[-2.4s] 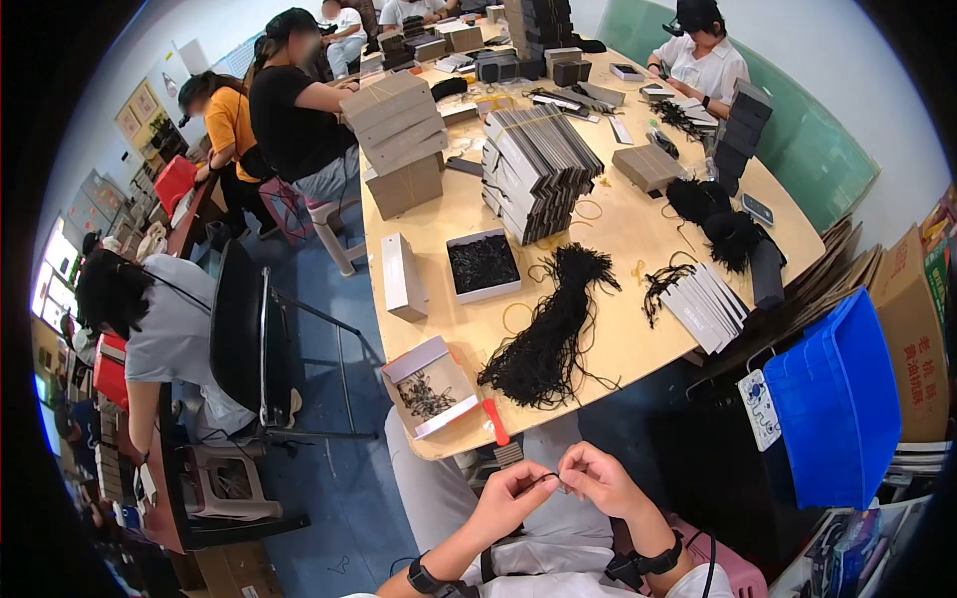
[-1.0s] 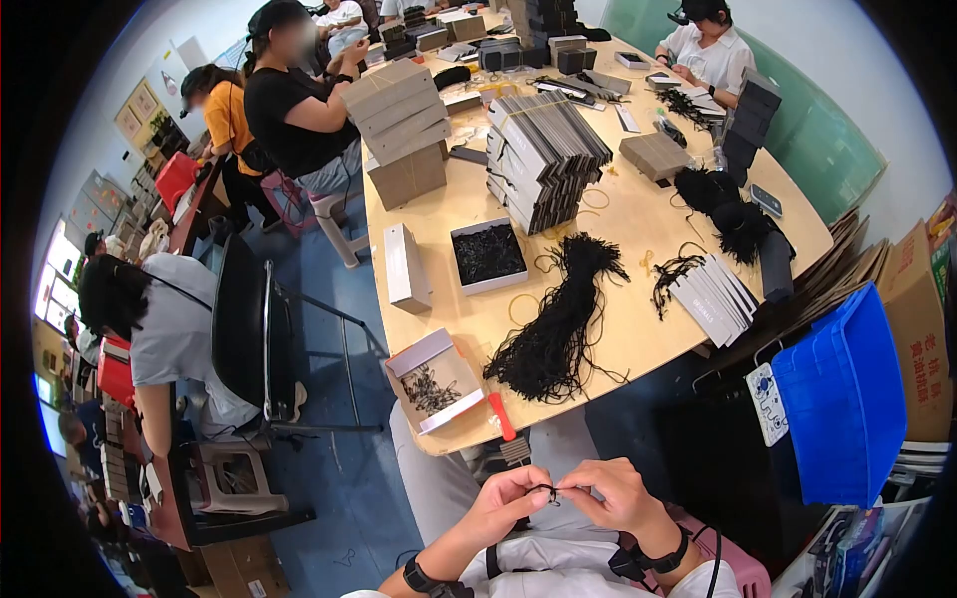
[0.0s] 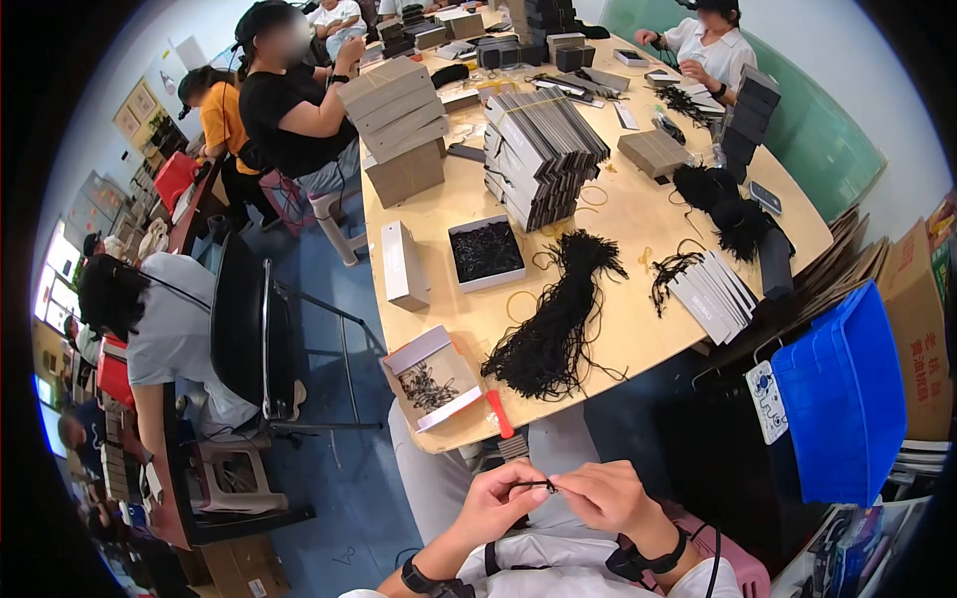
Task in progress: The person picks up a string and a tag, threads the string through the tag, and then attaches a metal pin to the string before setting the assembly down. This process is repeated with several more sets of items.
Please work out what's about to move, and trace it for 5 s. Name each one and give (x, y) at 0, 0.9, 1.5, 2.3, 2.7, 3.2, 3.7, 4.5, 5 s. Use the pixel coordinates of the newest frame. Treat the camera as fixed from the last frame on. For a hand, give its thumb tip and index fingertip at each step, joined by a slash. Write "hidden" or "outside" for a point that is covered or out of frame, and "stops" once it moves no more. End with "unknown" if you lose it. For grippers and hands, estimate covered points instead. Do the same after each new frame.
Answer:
black string: (541, 484) (542, 483) (548, 468) (555, 458) stops
left hand: (545, 493)/(548, 487) (546, 491)/(547, 490) (554, 472)/(550, 461) (546, 464)/(550, 454) (554, 470)/(552, 461) (547, 471)/(549, 462) (548, 466)/(556, 465) (553, 459)/(556, 456) (550, 462)/(550, 458)
right hand: (563, 489)/(561, 477) (563, 485)/(562, 477) (562, 477)/(562, 461) (572, 456)/(572, 454) (571, 464)/(575, 459) (571, 465)/(574, 460) (568, 466)/(568, 456) (569, 463)/(570, 450) (574, 462)/(572, 451)

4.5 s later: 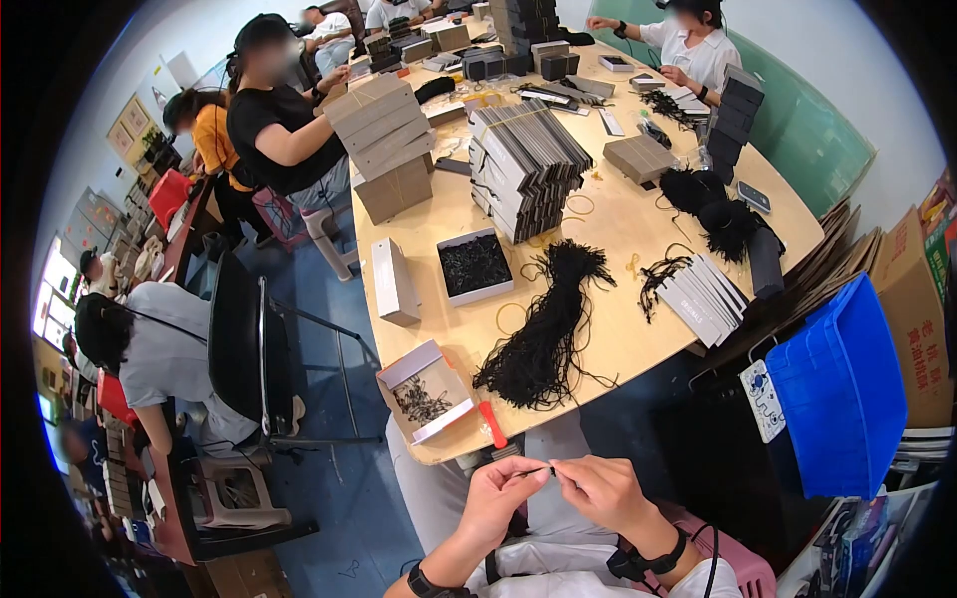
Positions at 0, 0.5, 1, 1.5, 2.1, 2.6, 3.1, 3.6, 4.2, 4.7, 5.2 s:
left hand: (545, 472)/(548, 468) (543, 475)/(543, 470) (539, 477)/(541, 475) (543, 477)/(545, 476) (543, 478)/(548, 478) (543, 478)/(546, 477) (539, 481)/(539, 466) (524, 501)/(527, 492) (511, 483)/(507, 474) (501, 485)/(510, 468) (513, 492)/(509, 488)
right hand: (562, 475)/(561, 462) (567, 473)/(564, 463) (566, 479)/(566, 468) (565, 476)/(564, 472) (564, 481)/(567, 473) (562, 483)/(565, 473) (554, 483)/(553, 467) (569, 490)/(564, 482) (587, 449)/(589, 447) (551, 458)/(553, 458) (547, 470)/(547, 469)

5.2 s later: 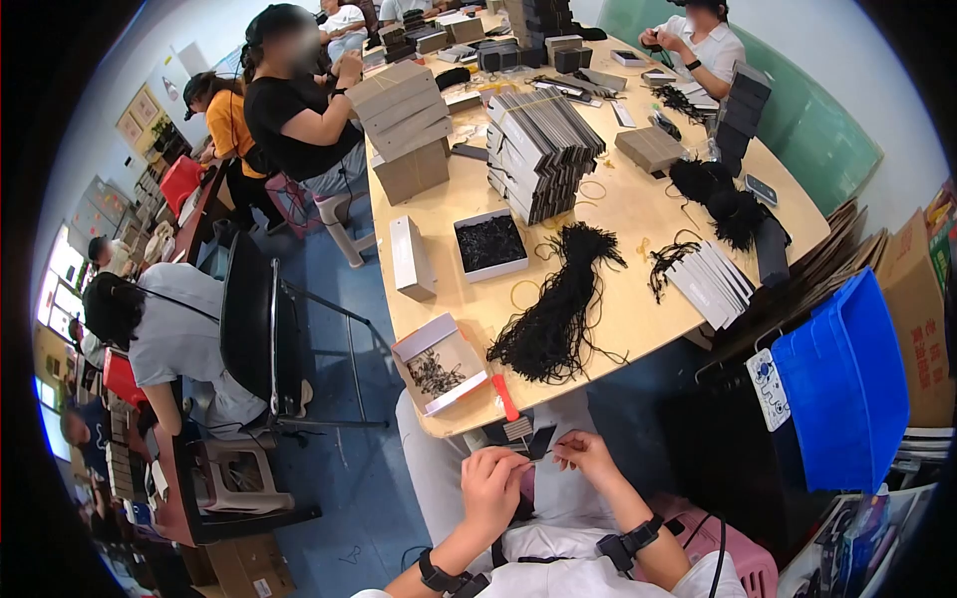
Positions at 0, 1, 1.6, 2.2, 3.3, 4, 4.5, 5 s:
black string: (543, 454) (559, 465) (563, 475) (579, 451) hidden hidden hidden hidden
left hand: (523, 466)/(520, 461) (527, 476)/(520, 471) (564, 485)/(560, 465) (584, 461)/(573, 433) (589, 389)/(586, 360) (422, 386)/(424, 359) (421, 370)/(425, 353) (424, 359)/(428, 351)
right hand: (556, 449)/(556, 448) (584, 465)/(586, 460) (569, 474)/(578, 460) (557, 477)/(568, 435) (686, 309)/(705, 275) (638, 325)/(640, 310) (640, 335)/(639, 326) (632, 332)/(630, 324)

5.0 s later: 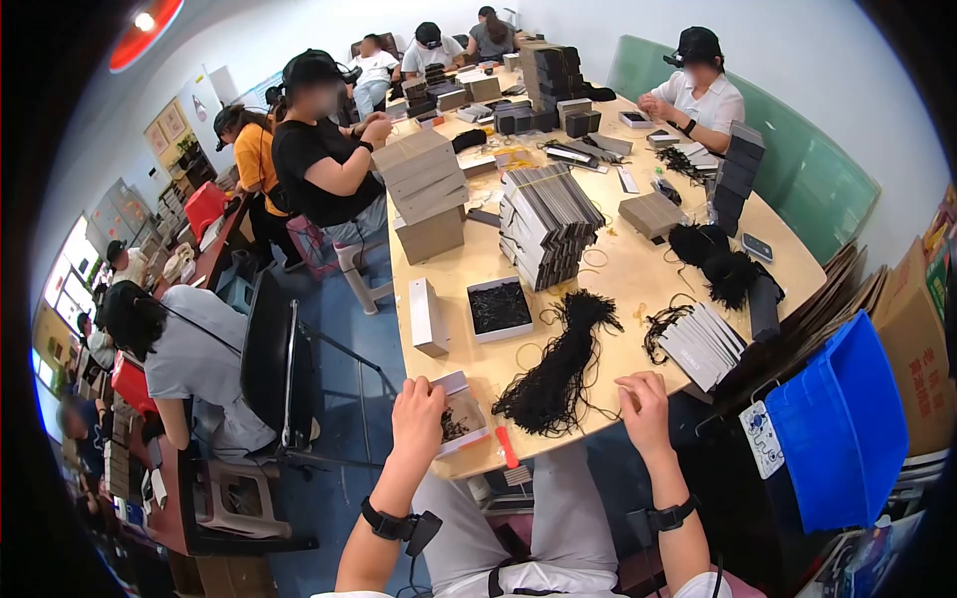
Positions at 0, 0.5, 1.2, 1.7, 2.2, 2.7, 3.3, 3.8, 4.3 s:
black string: hidden hidden hidden (583, 385) (519, 432) (521, 436) (522, 438) (524, 446) (519, 449)
small metal pin: hidden hidden (445, 407) (459, 413) (502, 428) (509, 432) (510, 435) (521, 447) (518, 450)
left hand: (435, 408)/(439, 402) (435, 409)/(436, 405) (439, 414)/(435, 410) (454, 419)/(454, 413) (497, 441)/(501, 429) (504, 440)/(501, 424) (506, 445)/(497, 422) (514, 453)/(514, 443) (511, 458)/(512, 449)
right hand: (624, 391)/(622, 383) (613, 407)/(615, 400) (623, 392)/(629, 385) (590, 369)/(593, 364) (522, 435)/(521, 419) (524, 440)/(526, 418) (522, 439)/(526, 420) (528, 446)/(528, 441) (527, 447)/(525, 442)

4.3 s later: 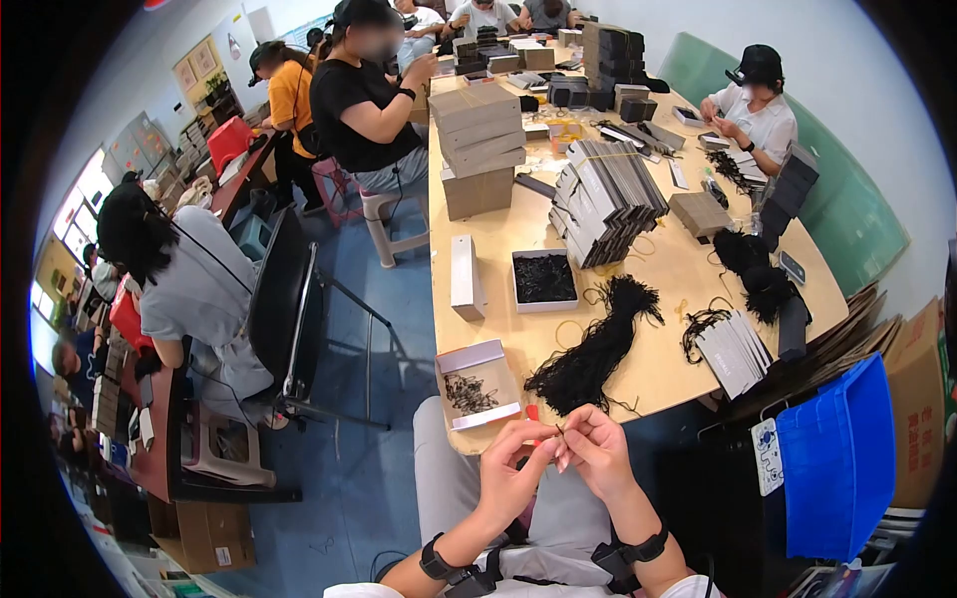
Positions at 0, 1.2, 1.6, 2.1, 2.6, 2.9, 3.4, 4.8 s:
black string: (561, 434) (655, 386) (592, 431) (604, 453) (592, 476) (590, 487) (580, 477) (592, 498)
small metal pin: (559, 434) (521, 409) (586, 464) (601, 462) (595, 492) (591, 502) hidden (590, 507)
left hand: (551, 442)/(553, 432) (514, 407)/(511, 408) (575, 466)/(576, 460) (587, 454)/(598, 454) (590, 484)/(595, 482) (586, 496)/(590, 490) (572, 478)/(575, 473) (591, 496)/(587, 504)
right hand: (570, 432)/(567, 426) (689, 373)/(675, 365) (611, 409)/(610, 409) (615, 448)/(624, 445) (604, 498)/(605, 487) (593, 474)/(586, 466) (574, 483)/(591, 474) (596, 492)/(599, 484)

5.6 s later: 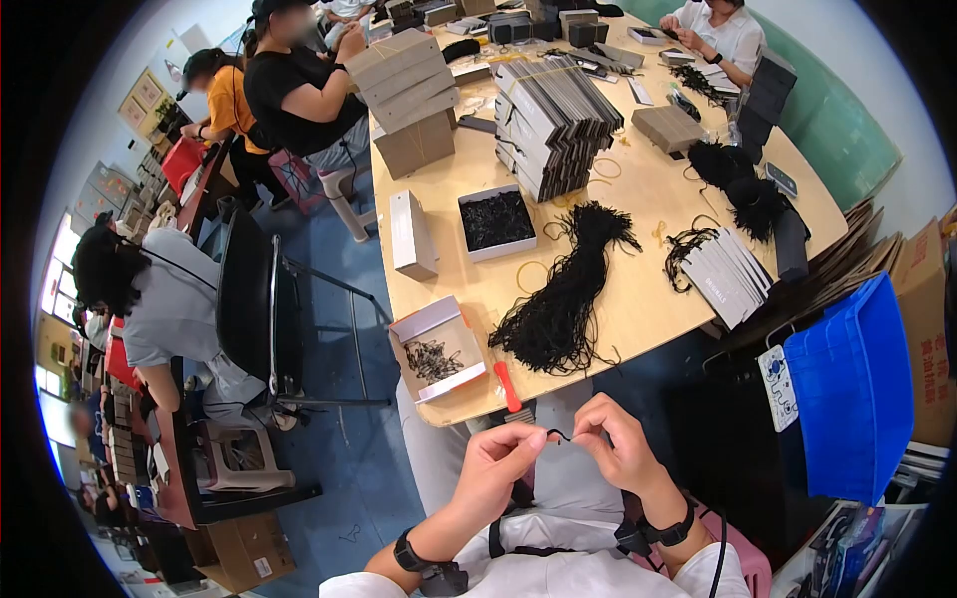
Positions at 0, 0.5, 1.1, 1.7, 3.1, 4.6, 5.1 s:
black string: (558, 434) (554, 445) (554, 447) (551, 451) (539, 437) (546, 429) (547, 429)
left hand: (541, 440)/(552, 437) (554, 448)/(557, 438) (550, 458)/(552, 457) (562, 466)/(559, 457) (542, 441)/(536, 436) (544, 433)/(546, 432) (548, 434)/(551, 431)
right hand: (572, 436)/(581, 432) (572, 439)/(578, 436) (569, 449)/(574, 444) (569, 446)/(575, 441) (563, 432)/(562, 429) (568, 436)/(563, 424) (565, 437)/(559, 421)

